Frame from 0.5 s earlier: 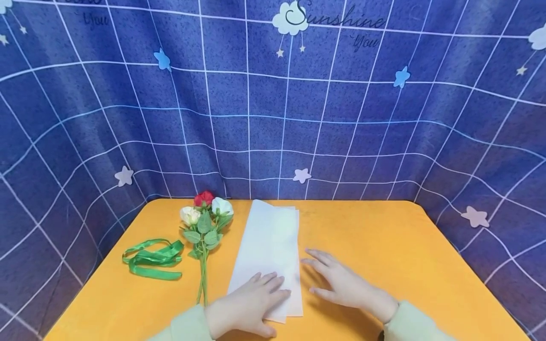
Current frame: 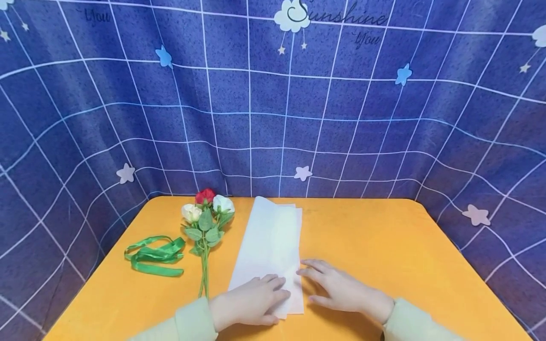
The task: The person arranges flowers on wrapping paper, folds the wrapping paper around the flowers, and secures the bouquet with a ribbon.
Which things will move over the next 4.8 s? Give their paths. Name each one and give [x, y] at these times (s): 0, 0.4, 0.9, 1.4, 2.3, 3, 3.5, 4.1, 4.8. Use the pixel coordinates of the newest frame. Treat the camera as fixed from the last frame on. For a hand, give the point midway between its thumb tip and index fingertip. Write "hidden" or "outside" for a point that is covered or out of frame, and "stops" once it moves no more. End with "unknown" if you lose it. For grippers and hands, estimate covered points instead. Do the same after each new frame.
pale pink wrapping paper: [271, 254] [269, 254] [270, 255] [278, 255] [294, 251] [294, 256] stops
left hand: [278, 308] [266, 296] [249, 277] [239, 261] [234, 276] [231, 293] [255, 259] [256, 264] [257, 271]
right hand: [297, 285] [297, 290] [286, 307] [303, 306] [340, 297] [347, 290] [325, 276] [315, 284] [319, 283]

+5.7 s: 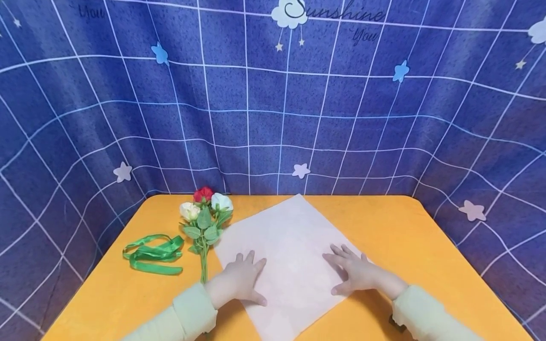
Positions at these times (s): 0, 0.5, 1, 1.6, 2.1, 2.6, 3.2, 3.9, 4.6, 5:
red rose: [203, 230] [203, 230] [203, 230] [203, 230] [203, 230] [203, 230] [203, 230] [202, 231] [204, 223] [222, 213]
left hand: [261, 281] [254, 270] [246, 266] [246, 270] [245, 272] [229, 259] [199, 253] [199, 257] [200, 246] [217, 237]
right hand: [323, 272] [322, 270] [316, 282] [318, 276] [318, 283] unknown

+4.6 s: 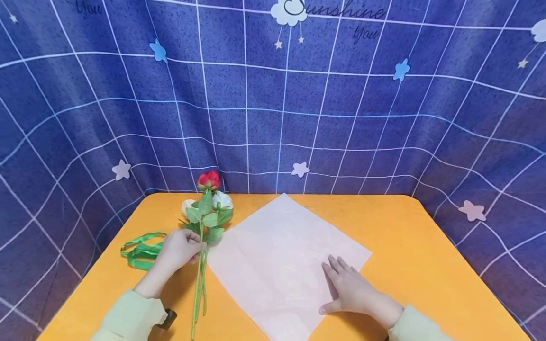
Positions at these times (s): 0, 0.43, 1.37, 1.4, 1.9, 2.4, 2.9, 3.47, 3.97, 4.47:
red rose: [202, 222] [220, 212] [267, 208] [269, 208] [278, 214] [284, 225] stops
left hand: [198, 244] [215, 236] [263, 228] [265, 229] [273, 233] [280, 244] [280, 246] [268, 240] [245, 235] [216, 237]

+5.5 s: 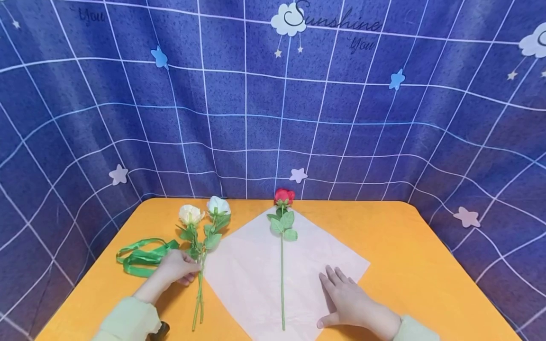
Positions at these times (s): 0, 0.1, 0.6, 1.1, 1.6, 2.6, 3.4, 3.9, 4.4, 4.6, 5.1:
cream rose: [195, 240] [195, 240] [195, 239] [193, 232] [201, 222] [250, 218] [272, 225] stops
left hand: [192, 268] [194, 268] [193, 268] [190, 259] [197, 246] [246, 241] [270, 247] [272, 250] [269, 250] [264, 249] [244, 240]

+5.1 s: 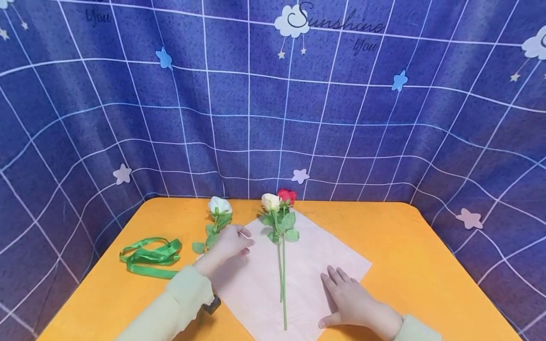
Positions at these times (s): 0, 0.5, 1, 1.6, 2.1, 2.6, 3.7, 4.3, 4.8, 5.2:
white rose: [212, 233] [212, 233] [212, 233] [213, 234] [213, 234] [214, 232] [240, 215] [266, 211] [286, 219] [290, 226]
left hand: [247, 240] [226, 242] [209, 252] [201, 264] [202, 264] [203, 260] [229, 241] [258, 236] [276, 243] [280, 249]

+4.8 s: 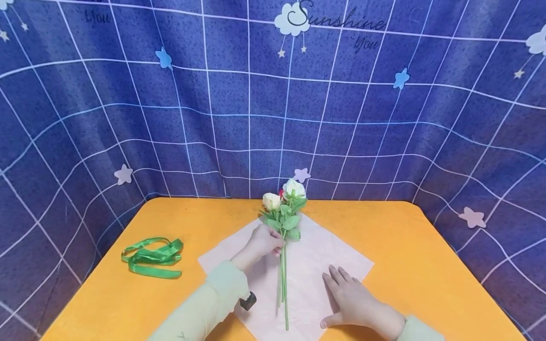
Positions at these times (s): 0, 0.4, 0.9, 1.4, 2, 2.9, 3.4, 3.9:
white rose: [287, 219] [291, 226] [292, 232] stops
left hand: [277, 242] [281, 248] [280, 253] [277, 257] [270, 279] [269, 336] [261, 338] [264, 337]

